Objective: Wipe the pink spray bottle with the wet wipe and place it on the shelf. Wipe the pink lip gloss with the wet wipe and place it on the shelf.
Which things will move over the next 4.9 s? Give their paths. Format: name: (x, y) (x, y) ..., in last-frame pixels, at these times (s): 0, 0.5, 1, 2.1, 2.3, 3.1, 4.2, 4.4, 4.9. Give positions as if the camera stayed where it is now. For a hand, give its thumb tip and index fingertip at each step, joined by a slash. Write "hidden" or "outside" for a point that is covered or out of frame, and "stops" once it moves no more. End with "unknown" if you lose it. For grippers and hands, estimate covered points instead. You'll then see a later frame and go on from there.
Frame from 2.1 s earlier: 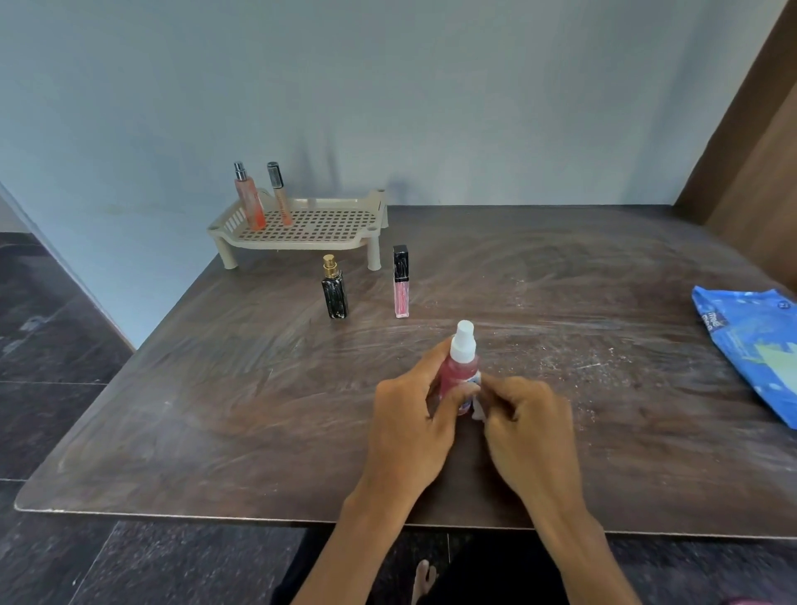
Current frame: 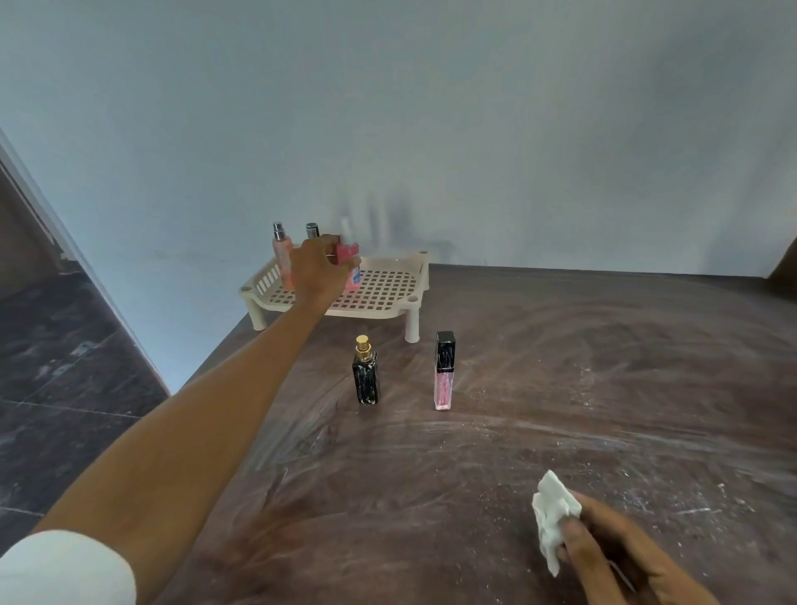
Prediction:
pink lip gloss with black cap: (445, 371) (445, 371) (445, 371) (445, 371) (445, 371) (460, 385) (482, 531) stops
white wet wipe: hidden hidden hidden (565, 551) (564, 550) (562, 547) (467, 551) (476, 551) (480, 545)

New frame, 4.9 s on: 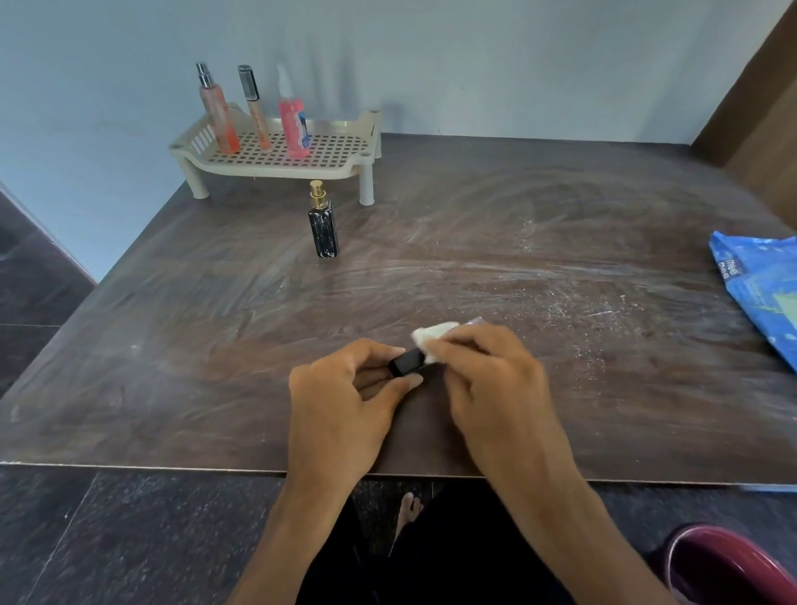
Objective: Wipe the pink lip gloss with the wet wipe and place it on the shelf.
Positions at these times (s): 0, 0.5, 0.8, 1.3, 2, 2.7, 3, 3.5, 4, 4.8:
white wet wipe: (433, 337) (473, 320) (404, 349) (398, 352) (415, 339) (470, 317) (472, 316) (406, 353) (414, 341) (483, 319)
left hand: (416, 380)/(409, 356) (419, 361)/(393, 343) (407, 368)/(374, 352) (397, 360)/(372, 375) (411, 372)/(374, 375) (414, 344)/(408, 327) (418, 334)/(413, 326) (409, 372)/(403, 348) (407, 372)/(407, 339) (412, 350)/(403, 331)
right hand: (447, 354)/(425, 338) (480, 337)/(461, 312) (415, 371)/(401, 355) (406, 388)/(391, 375) (420, 360)/(407, 354) (475, 324)/(462, 310) (478, 328)/(468, 313) (414, 383)/(394, 359) (412, 378)/(401, 362) (488, 323)/(475, 320)

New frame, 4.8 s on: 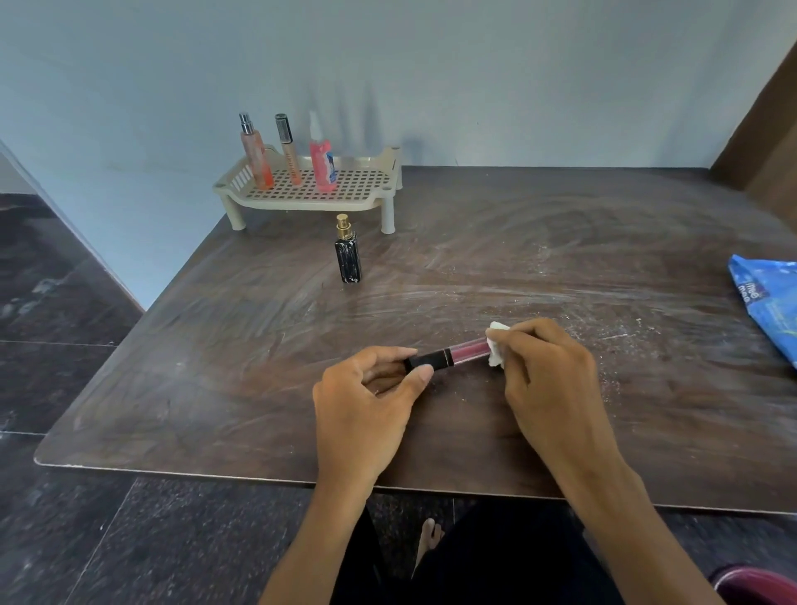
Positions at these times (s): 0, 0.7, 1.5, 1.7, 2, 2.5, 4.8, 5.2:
pink lip gloss with black cap: (450, 355) (456, 364) (451, 367) (464, 362) (455, 366) (442, 351) (425, 353) (431, 368)
white wet wipe: (497, 342) (438, 368) (461, 352) (423, 368) (471, 348) (491, 344) hidden (434, 319)
left hand: (429, 370)/(420, 352) (436, 388)/(418, 344) (438, 387)/(422, 351) (416, 392)/(419, 357) (440, 387)/(424, 352) (421, 373)/(412, 346) (416, 317)/(426, 275) (412, 318)/(463, 356)
right hand: (502, 346)/(490, 342) (457, 388)/(435, 379) (471, 375)/(457, 364) (435, 405)/(412, 390) (477, 353)/(464, 347) (507, 332)/(493, 315) unknown

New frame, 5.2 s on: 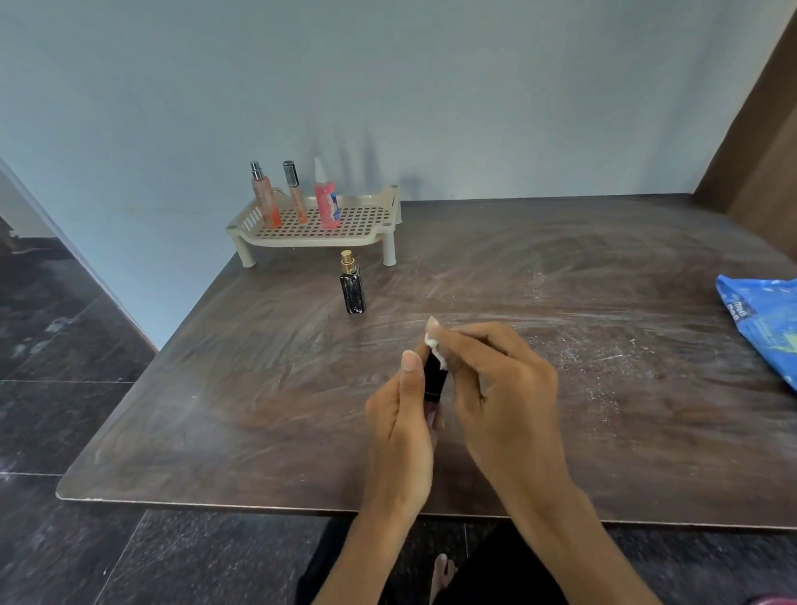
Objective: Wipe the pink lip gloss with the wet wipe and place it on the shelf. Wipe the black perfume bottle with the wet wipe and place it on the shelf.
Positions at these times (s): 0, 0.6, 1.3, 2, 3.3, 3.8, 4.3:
pink lip gloss with black cap: (433, 393) (411, 391) (386, 250) (349, 171) (349, 193) stops
white wet wipe: (435, 347) (479, 406) (421, 302) hidden hidden (380, 183) (442, 267)
left hand: (414, 347)/(463, 381) (395, 343)/(447, 341) (386, 209)/(388, 195) (325, 192)/(340, 168) (326, 212)/(334, 194) (322, 226)/(325, 216) (355, 255)/(353, 253)
right hand: (448, 348)/(435, 323) (487, 394)/(479, 376) (390, 265)/(393, 249) (342, 175)/(360, 177) (347, 195)/(358, 187) (381, 165)/(383, 178) (458, 272)/(444, 273)

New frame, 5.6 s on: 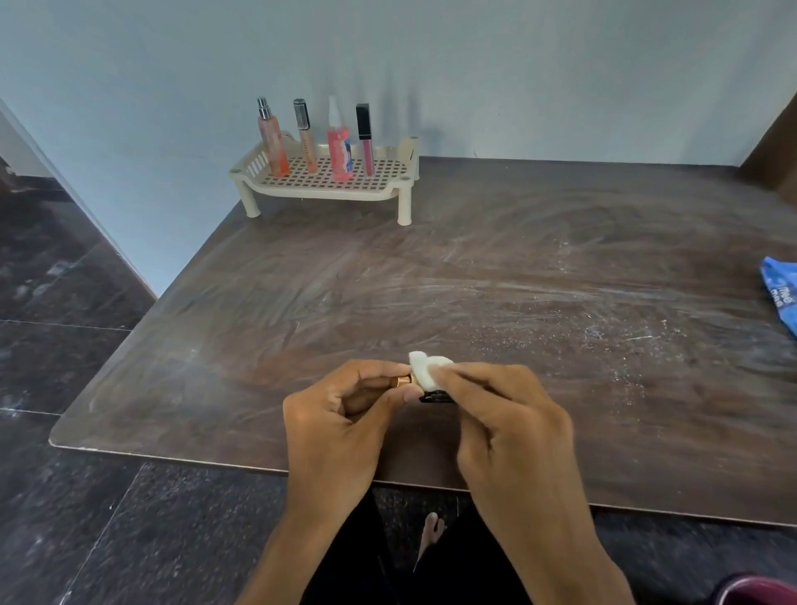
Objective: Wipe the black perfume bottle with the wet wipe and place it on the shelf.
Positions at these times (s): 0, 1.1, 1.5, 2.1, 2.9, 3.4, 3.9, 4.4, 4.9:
black perfume bottle with gold top: (435, 388) (435, 389) (440, 395) (436, 388) (431, 380) (440, 377) (435, 393) (430, 396) (451, 376)
white wet wipe: (427, 369) (434, 369) (426, 369) (419, 378) (413, 360) (458, 358) (437, 370) (421, 370) (428, 371)
left hand: (415, 389)/(408, 371) (414, 388)/(407, 371) (420, 377)/(420, 368) (405, 376)/(403, 367) (405, 380)/(401, 366) (423, 396)/(418, 370) (419, 380)/(421, 367) stops
right hand: (470, 396)/(441, 362) (478, 391)/(453, 363) (454, 405)/(439, 365) (452, 408)/(425, 379) (436, 389)/(414, 368) (469, 370)/(463, 343) (471, 389)/(447, 365) (460, 395)/(424, 366) (454, 400)/(434, 371)

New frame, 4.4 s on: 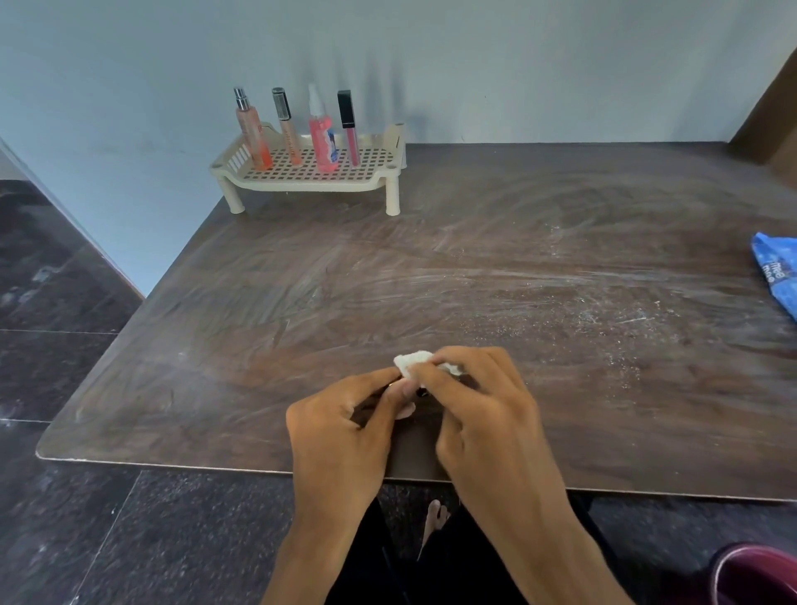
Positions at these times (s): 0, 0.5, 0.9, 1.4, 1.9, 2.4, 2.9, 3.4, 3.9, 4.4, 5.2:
black perfume bottle with gold top: (426, 388) (446, 367) (444, 370) (438, 370) (437, 363) (437, 361) (416, 375) (487, 348) (486, 338) (480, 340) (472, 345)
white wet wipe: (415, 363) (422, 364) (481, 352) (470, 345) (423, 360) (413, 361) (413, 349) (510, 332) (506, 320) stops
left hand: (413, 378)/(414, 360) (411, 375)/(413, 363) (410, 369)/(409, 360) (396, 355)/(403, 357) (389, 355)/(399, 363) (390, 357)/(402, 362) (393, 362)/(404, 350) (517, 297)/(515, 294) (493, 338)/(508, 292) (497, 345)/(486, 296) (502, 351)/(488, 279)
right hand: (456, 387)/(418, 359) (450, 392)/(428, 364) (502, 373)/(485, 348) (479, 364)/(470, 330) (434, 387)/(419, 363) (426, 384)/(411, 367) (424, 374)/(409, 348) (515, 322)/(507, 305) (512, 318)/(508, 298) (486, 319)/(476, 293) (494, 328)/(492, 310)

